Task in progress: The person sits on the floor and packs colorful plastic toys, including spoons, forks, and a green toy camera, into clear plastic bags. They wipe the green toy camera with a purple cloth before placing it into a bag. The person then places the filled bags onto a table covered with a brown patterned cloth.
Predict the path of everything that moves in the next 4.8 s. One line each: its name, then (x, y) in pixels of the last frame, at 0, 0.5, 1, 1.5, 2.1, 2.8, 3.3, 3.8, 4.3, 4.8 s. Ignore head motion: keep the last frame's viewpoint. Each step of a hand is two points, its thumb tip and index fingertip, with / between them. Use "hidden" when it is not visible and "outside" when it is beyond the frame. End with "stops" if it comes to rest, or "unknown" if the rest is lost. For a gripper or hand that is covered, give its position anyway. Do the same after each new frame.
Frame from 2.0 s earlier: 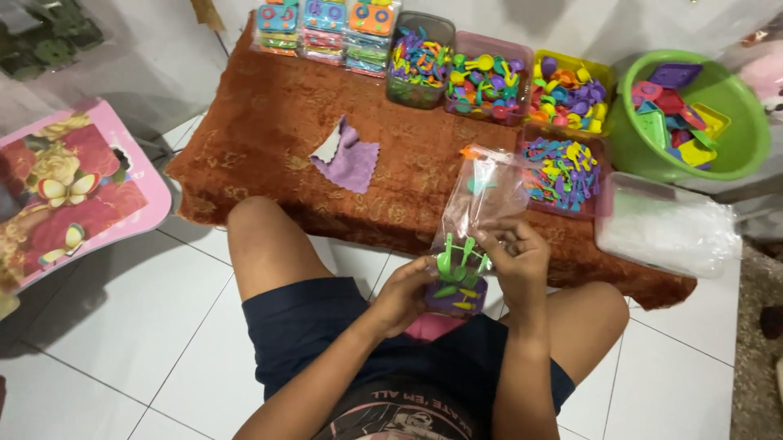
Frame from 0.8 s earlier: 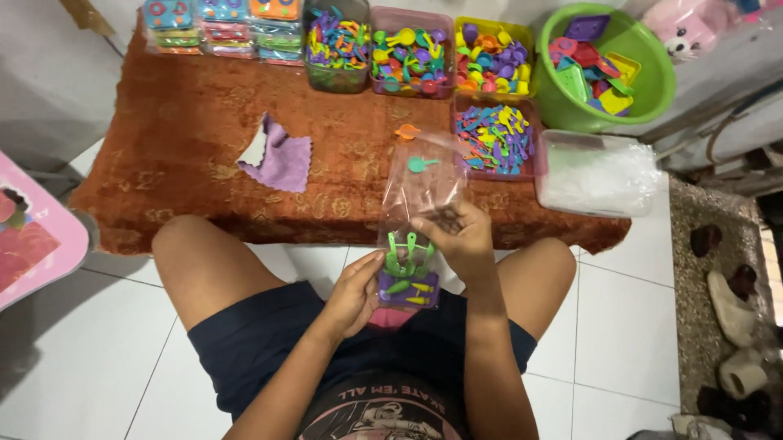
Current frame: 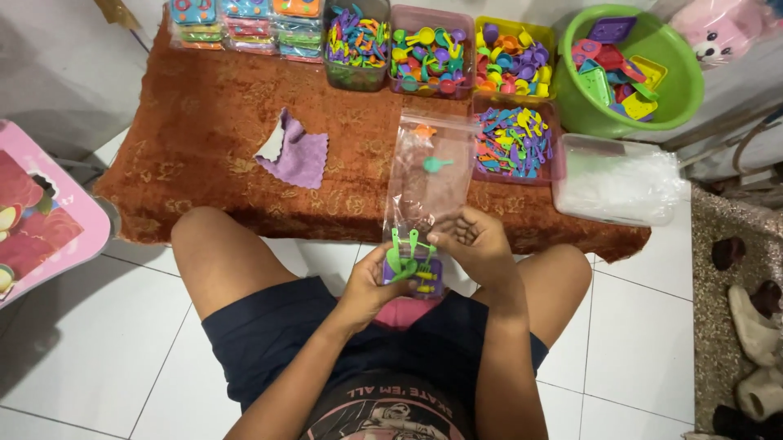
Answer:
clear plastic bag with purple toy stove and utensils: (425, 208) (412, 208) (408, 206) (411, 215) (420, 235) (391, 221) (359, 224) (372, 227) (401, 240) (414, 255)
teal toy frying pan: (434, 164) (434, 164) (434, 164) (434, 164) (434, 164) (434, 164) (434, 164) (421, 169) (414, 177) (453, 183)
left hand: (420, 290)/(411, 245) (418, 282)/(403, 244) (421, 281)/(401, 240) (419, 284)/(403, 241) (413, 280)/(416, 253) (412, 276)/(366, 216) (352, 230)/(367, 215) (364, 231)/(381, 227) (395, 249)/(406, 243) (408, 266)/(424, 262)
right hand: (427, 239)/(432, 220) (419, 237)/(424, 221) (415, 231)/(419, 219) (420, 231)/(424, 220) (420, 242)/(426, 240) (375, 245)/(374, 236) (418, 171)/(418, 171) (428, 171)/(425, 169) (440, 171)/(422, 174) (453, 196)/(465, 185)

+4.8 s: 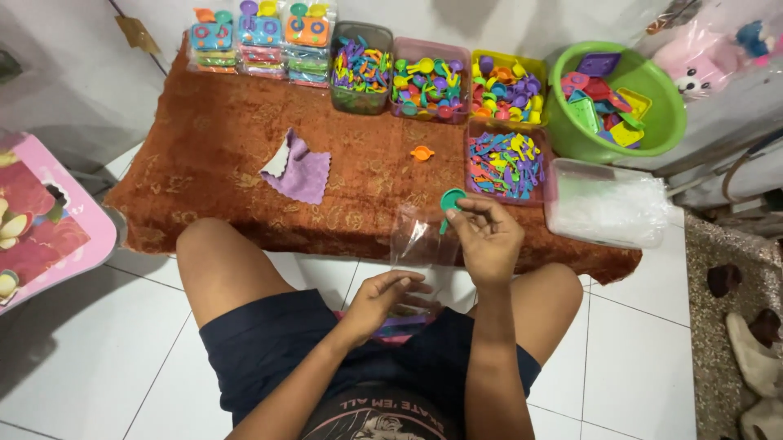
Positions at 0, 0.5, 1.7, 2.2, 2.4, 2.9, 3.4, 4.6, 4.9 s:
clear plastic bag with purple toy stove and utensils: (414, 271) (414, 273) (419, 272) (418, 273) (417, 277) (423, 261) (422, 260) (419, 253) (417, 252)
teal toy frying pan: (451, 203) (451, 207) (433, 252) (417, 270) (422, 270) (429, 252) (427, 257) (413, 279) (410, 275)
left hand: (407, 282)/(422, 278) (407, 283)/(422, 279) (408, 286)/(424, 278) (409, 284)/(422, 278) (410, 288)/(420, 281) (416, 314)/(424, 291) (418, 311)/(427, 287) (397, 271)/(413, 279) (395, 267)/(410, 278)
right hand: (451, 216)/(462, 205) (450, 218)/(456, 206) (432, 230)/(437, 233) (412, 263)/(417, 237) (411, 252)/(417, 239) (425, 233)/(429, 227) (431, 232)/(432, 234) (416, 255)/(419, 245) (417, 255)/(420, 243)

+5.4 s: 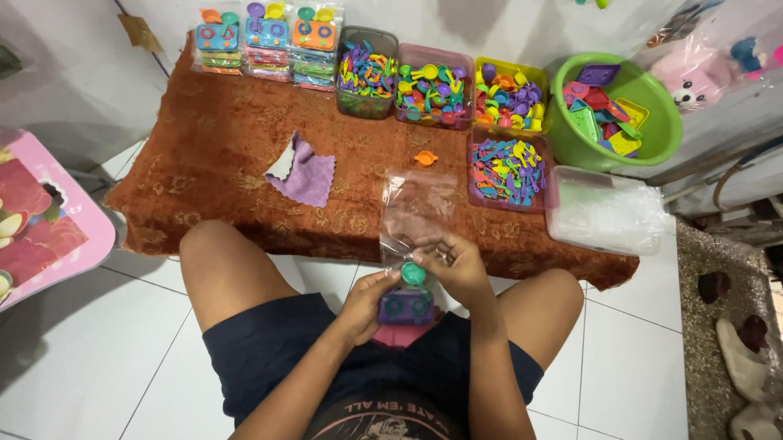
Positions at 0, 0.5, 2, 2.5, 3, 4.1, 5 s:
clear plastic bag with purple toy stove and utensils: (414, 253) (378, 229) (409, 248) (382, 237) (390, 231) (411, 238) (435, 272)
teal toy frying pan: (414, 274) (383, 250) (414, 280) (392, 263) (398, 264) (418, 278) (432, 303)
orange toy pot: (426, 158) (426, 158) (426, 158) (426, 158) (426, 158) (438, 190) (461, 215)
left hand: (396, 274)/(407, 278) (370, 256)/(379, 254) (395, 271)/(406, 269) (373, 259)/(381, 252) (378, 261)/(387, 251) (395, 269)/(409, 257) (413, 289)/(427, 282)
right hand: (414, 258)/(418, 241) (402, 266)/(405, 239) (416, 248)/(420, 241) (399, 283)/(405, 241) (426, 178)/(430, 173) (455, 188)/(448, 189) (474, 220)/(480, 209)

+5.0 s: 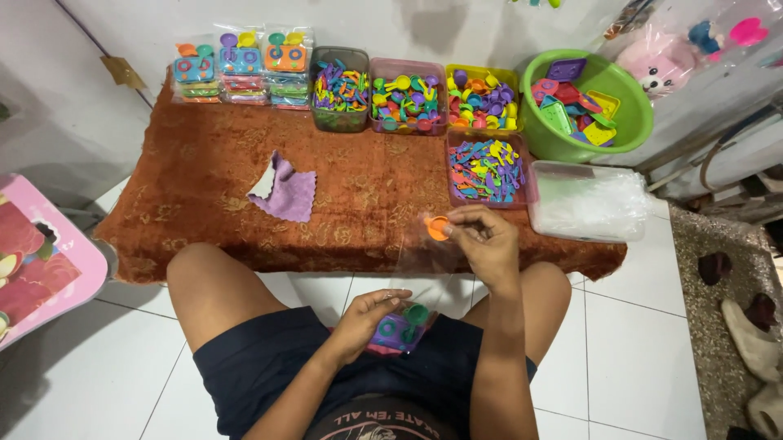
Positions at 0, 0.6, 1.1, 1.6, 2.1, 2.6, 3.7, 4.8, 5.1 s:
orange toy pot: (438, 227) (434, 233) (429, 242) (449, 235) (440, 235) (450, 232) (452, 242) stops
right hand: (449, 232)/(453, 220) (445, 236)/(440, 222) (427, 244)/(435, 223) (448, 232)/(454, 219) (432, 237)/(435, 220) (434, 246)/(444, 216) (454, 241)/(453, 224) stops

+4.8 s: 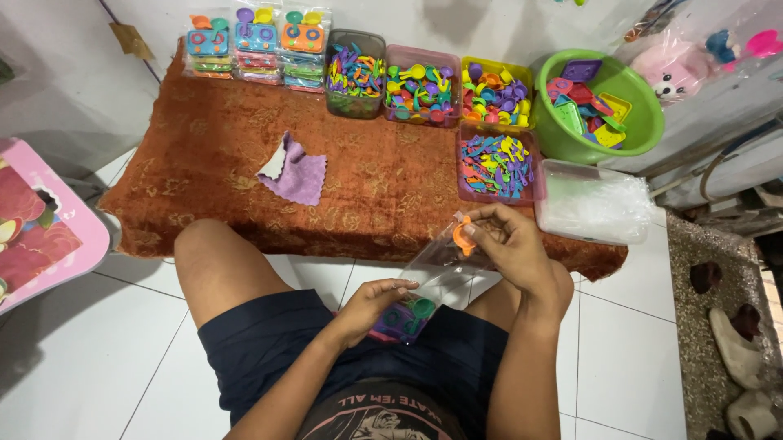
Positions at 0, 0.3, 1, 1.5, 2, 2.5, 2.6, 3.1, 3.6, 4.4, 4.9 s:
clear plastic bag with purple toy stove and utensils: (427, 280) (427, 280) (427, 280) (431, 275) (431, 273) (426, 265) (424, 261) (417, 252) stops
teal toy frying pan: (421, 309) (421, 309) (421, 308) (427, 308) (428, 307) (423, 302) (421, 301) (415, 297) stops
orange toy pot: (464, 236) (469, 236) (459, 234) (461, 237) (442, 246) (415, 269) (412, 270) (403, 269) (403, 271) (401, 275) (398, 276)
left hand: (401, 292)/(415, 285) (401, 292)/(415, 286) (402, 291)/(416, 283) (406, 293)/(421, 279) (407, 301)/(420, 271) (400, 298)/(410, 267) (398, 298)/(408, 266) (396, 299)/(402, 269) (397, 302)/(402, 271) stops
right hand: (467, 231)/(469, 216) (469, 230)/(469, 219) (460, 230)/(460, 215) (474, 227)/(472, 226) (466, 223)/(465, 229) (452, 245)/(474, 199) (424, 268)/(441, 225) (399, 271)/(413, 242) (403, 262)/(409, 254) (401, 262)/(404, 252) (405, 258)/(413, 250)

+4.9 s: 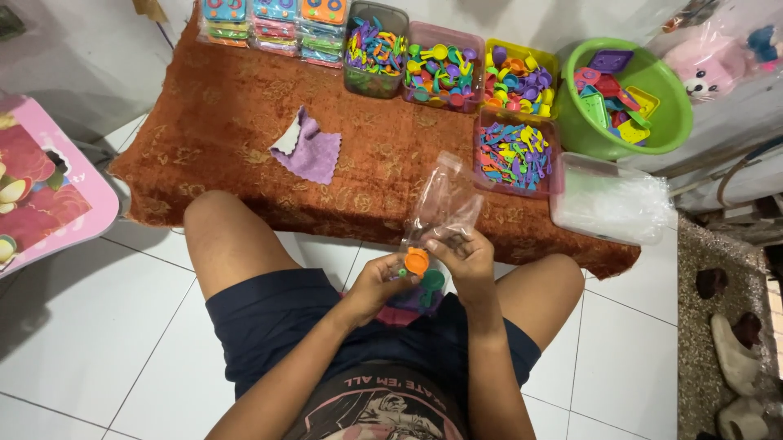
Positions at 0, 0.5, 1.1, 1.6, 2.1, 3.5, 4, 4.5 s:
clear plastic bag with purple toy stove and utensils: (432, 237) (432, 238) (416, 224) (421, 220) (408, 223) (419, 253) (420, 242) (412, 246)
teal toy frying pan: (433, 281) (434, 281) (429, 260) (430, 264) (423, 258) (434, 262) (428, 252) (430, 249)
orange toy pot: (416, 260) (413, 266) (406, 255) (408, 261) (399, 258) (411, 259) (411, 248) (412, 246)
left hand: (419, 283)/(421, 262) (405, 262)/(415, 257) (405, 266)/(408, 237) (408, 274)/(410, 243) (388, 244)/(396, 243) (401, 245)/(400, 236) (409, 248)/(404, 229) (408, 240)/(397, 238)
right hand: (426, 243)/(433, 235) (428, 243)/(436, 231) (423, 260)/(430, 242) (425, 251)/(434, 250) (398, 283)/(416, 242) (442, 248)/(458, 237) (438, 249)/(448, 232) (442, 243)/(446, 240)

